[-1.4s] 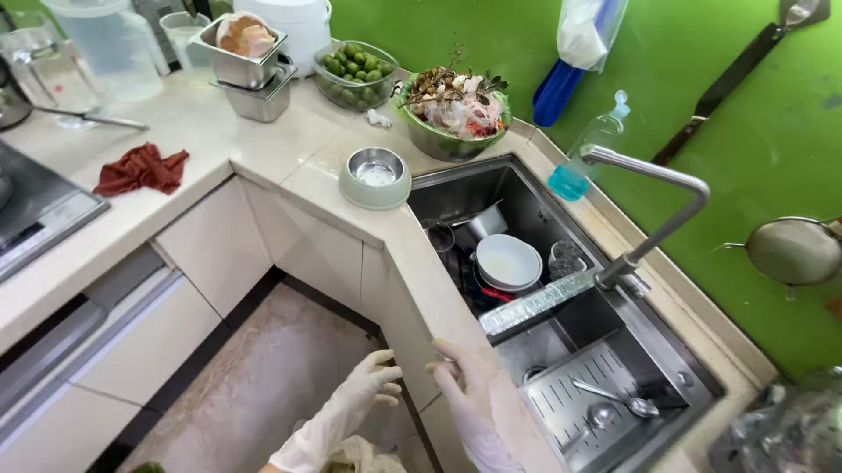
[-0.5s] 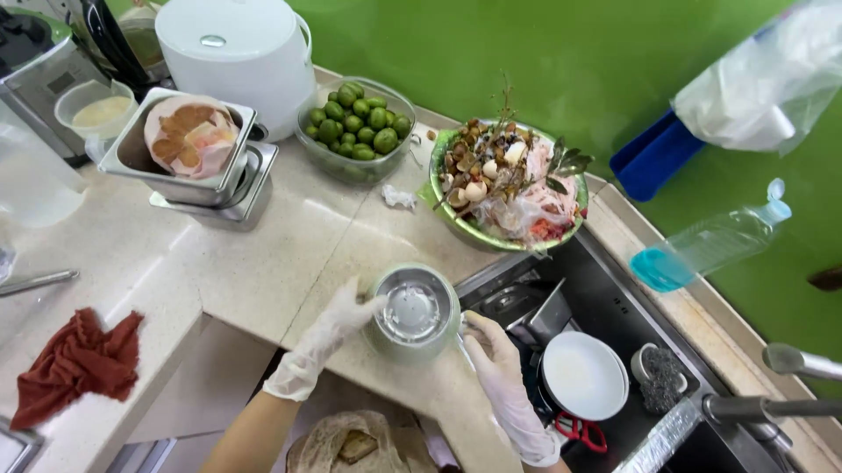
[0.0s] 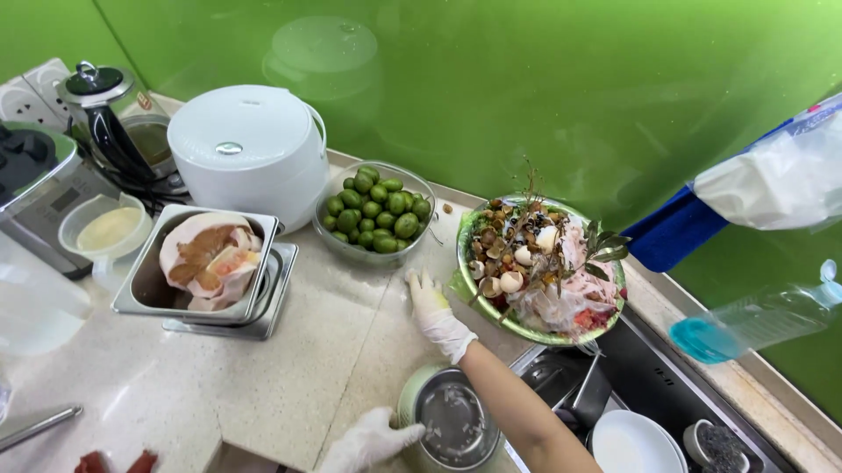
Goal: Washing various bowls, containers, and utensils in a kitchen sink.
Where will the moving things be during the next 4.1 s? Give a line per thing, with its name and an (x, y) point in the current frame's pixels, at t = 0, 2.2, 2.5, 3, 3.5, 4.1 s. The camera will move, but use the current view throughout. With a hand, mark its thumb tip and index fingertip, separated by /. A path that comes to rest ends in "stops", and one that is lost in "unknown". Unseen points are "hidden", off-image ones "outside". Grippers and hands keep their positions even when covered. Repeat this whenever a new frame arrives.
pale green pet bowl with steel insert: (450, 418) (338, 347) (338, 291) (473, 205) (512, 184) (539, 155)
crumpled white tissue: hidden hidden hidden (522, 220) (520, 212) (518, 203)
small leafy twig: hidden (444, 189) (477, 137) hidden hidden hidden
left hand: (421, 429)/(393, 424) (304, 372)/(306, 355) (310, 311)/(311, 292) (461, 199)/(448, 180) (499, 179)/(481, 162) (519, 192)/(505, 156)
right hand: (419, 299)/(412, 273) (432, 204)/(435, 208) (466, 175)/(472, 173) (531, 217)/(541, 211) (495, 220)/(491, 207) (513, 214)/(512, 200)

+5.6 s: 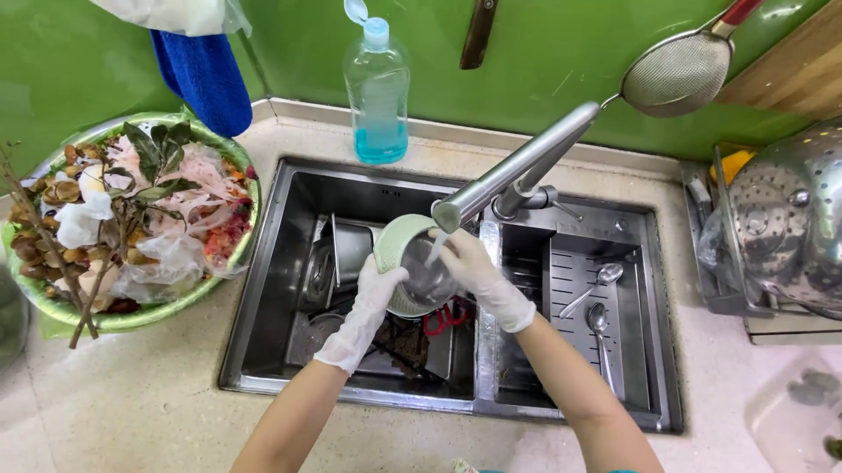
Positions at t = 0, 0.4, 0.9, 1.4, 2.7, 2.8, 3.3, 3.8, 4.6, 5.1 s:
pale green pet bowl with steel insert: (416, 265) (404, 260) (379, 240) (361, 246) (394, 270) (382, 276) (400, 282) (395, 284) (403, 295) (421, 294)
brown scrubbing cloth: (405, 344) (405, 344) (394, 337) (422, 349) (391, 260) (388, 283) (396, 268) (408, 288) (441, 317) (441, 317)
left hand: (404, 270)/(390, 250) (382, 273)/(379, 254) (372, 267)/(355, 239) (355, 268)/(339, 240) (374, 273)/(370, 264) (370, 272)/(364, 261) (377, 271)/(377, 264) (381, 272)/(381, 264) (419, 269)/(394, 235) (396, 287)/(399, 253)
right hand: (439, 248)/(433, 235) (396, 282)/(395, 276) (409, 360)/(406, 325) (433, 365)/(432, 351) (393, 281)/(397, 266) (392, 294)/(399, 278) (407, 288)/(400, 272) (419, 298)/(408, 290) (413, 236)/(407, 236) (416, 250)/(408, 248)

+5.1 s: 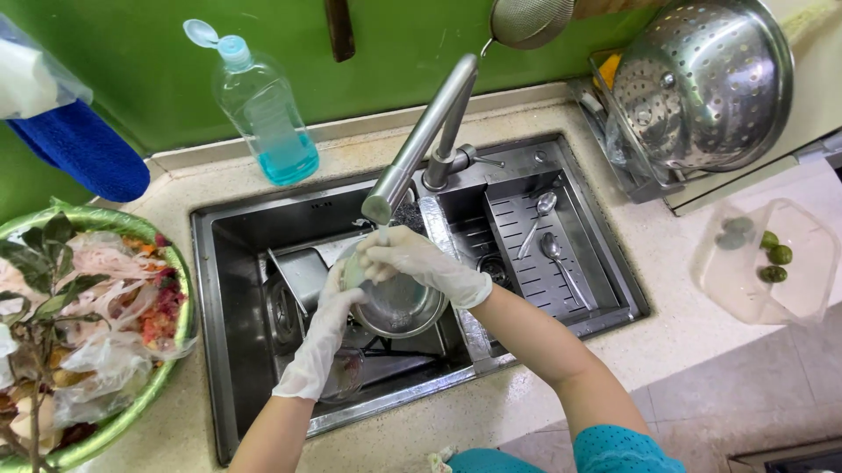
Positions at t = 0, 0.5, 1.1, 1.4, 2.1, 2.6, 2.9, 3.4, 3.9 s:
pale green pet bowl with steel insert: (392, 292) (379, 296) (337, 255) (344, 286) (351, 279) (374, 270) (375, 275) (307, 261) (365, 287)
left hand: (364, 294)/(356, 261) (356, 279)/(338, 267) (347, 286)/(302, 258) (335, 293)/(301, 287) (329, 293)/(309, 288) (344, 285)/(338, 281) (349, 300)/(341, 280) (335, 285)/(288, 277) (348, 293)/(336, 296)
right hand: (370, 251)/(361, 252) (370, 246)/(364, 255) (397, 247)/(391, 246) (440, 312)/(466, 277) (429, 256)/(448, 239) (439, 284)/(459, 280) (429, 309)/(431, 301) (366, 239)/(361, 246) (422, 229)/(419, 219)

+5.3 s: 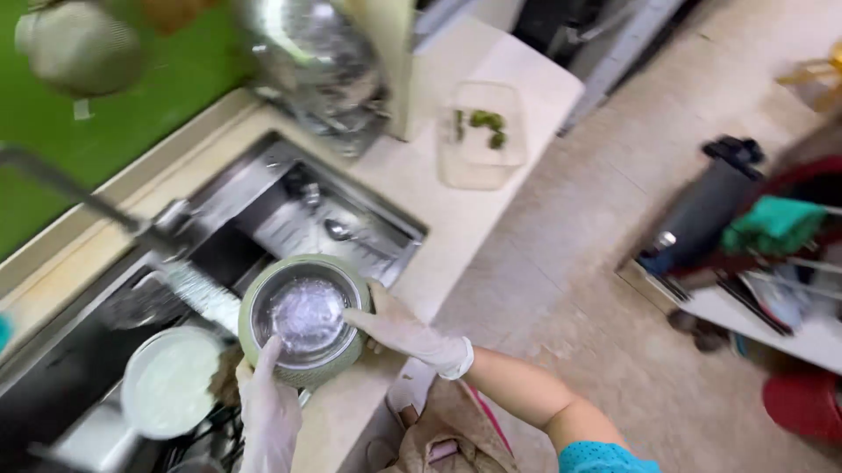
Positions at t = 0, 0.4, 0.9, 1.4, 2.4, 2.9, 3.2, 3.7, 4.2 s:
pale green pet bowl with steel insert: (305, 319) (580, 267) (647, 276) (666, 256) (695, 228) hidden hidden hidden hidden
left hand: (278, 343)/(262, 335) (488, 310)/(445, 282) (628, 257)/(614, 241) (659, 202)/(658, 197) (678, 243)/(678, 234) unknown
right hand: (347, 314)/(364, 283) (586, 289)/(586, 286) (643, 291)/(626, 305) (638, 270)/(633, 281) (619, 214)/(620, 210) (530, 263)/(520, 251) (417, 348)/(418, 347) outside outside

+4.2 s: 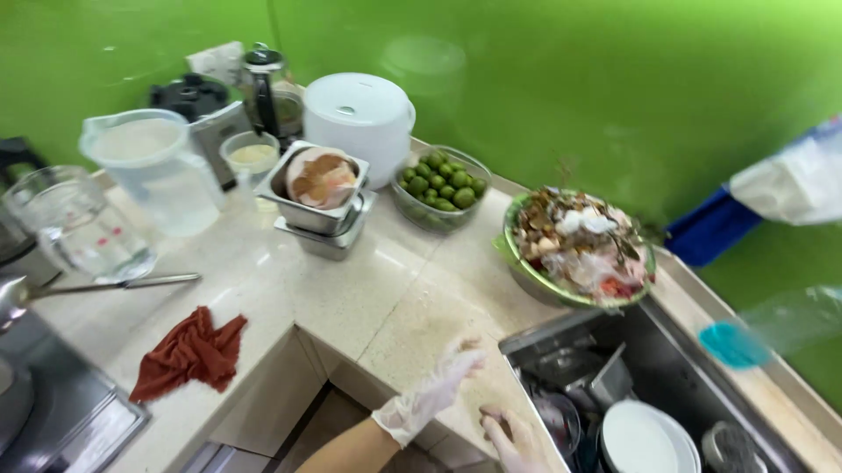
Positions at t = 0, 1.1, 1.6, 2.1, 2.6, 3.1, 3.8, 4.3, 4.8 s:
square steel container: (610, 377) (612, 383) (595, 377) (694, 415) (667, 462) (659, 465) (643, 459) (652, 454) (673, 377)
left hand: (479, 355)/(477, 343) (592, 408)/(582, 386) (585, 369)/(576, 365) (678, 448)/(675, 444) (635, 468)/(655, 463) (623, 444)/(624, 461) (604, 431)/(621, 409) (616, 424)/(647, 402) (638, 390)/(684, 408)
right hand: (487, 421)/(484, 413) outside (694, 459)/(687, 454) (708, 458)/outside outside outside (615, 462)/(616, 458) (622, 453)/(635, 442) (670, 458)/(655, 453)

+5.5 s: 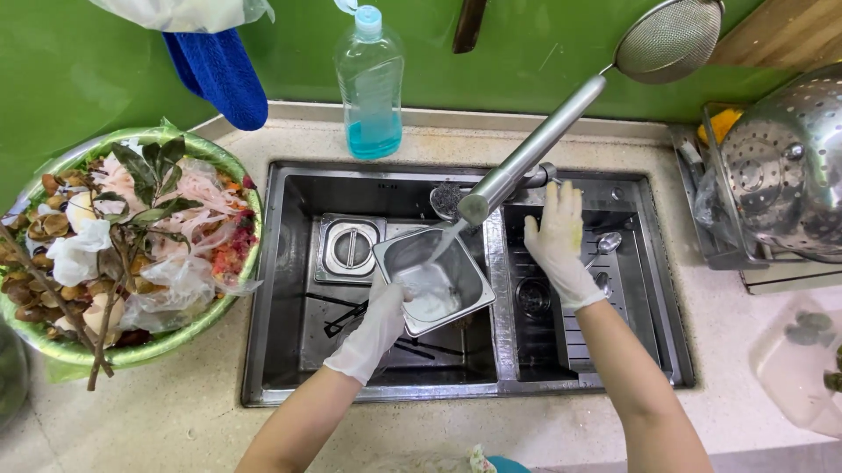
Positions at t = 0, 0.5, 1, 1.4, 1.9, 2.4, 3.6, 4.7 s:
brown scrubbing cloth: (451, 307) (451, 307) (451, 307) (451, 307) (459, 299) (444, 314) (536, 303) (534, 310)
square steel container: (433, 277) (426, 268) (513, 267) (560, 305) (549, 313) stops
bottle of blue dish soap: (371, 87) (371, 87) (371, 87) (373, 94) (421, 210) (472, 238) (391, 150) (407, 102)
left hand: (406, 301)/(386, 257) (399, 291)/(375, 248) (426, 188)/(364, 151) (389, 124)/(360, 94) (418, 223)/(445, 197) (496, 255)/(499, 241) (396, 187)/(382, 151) (360, 260)/(340, 241)
right hand: (529, 221)/(551, 184) (536, 212)/(566, 180) (548, 284)/(554, 239) (593, 321)/(604, 284) (455, 334)/(457, 304) (432, 336)/(445, 324) (528, 329)/(525, 290) (537, 329)/(545, 304)

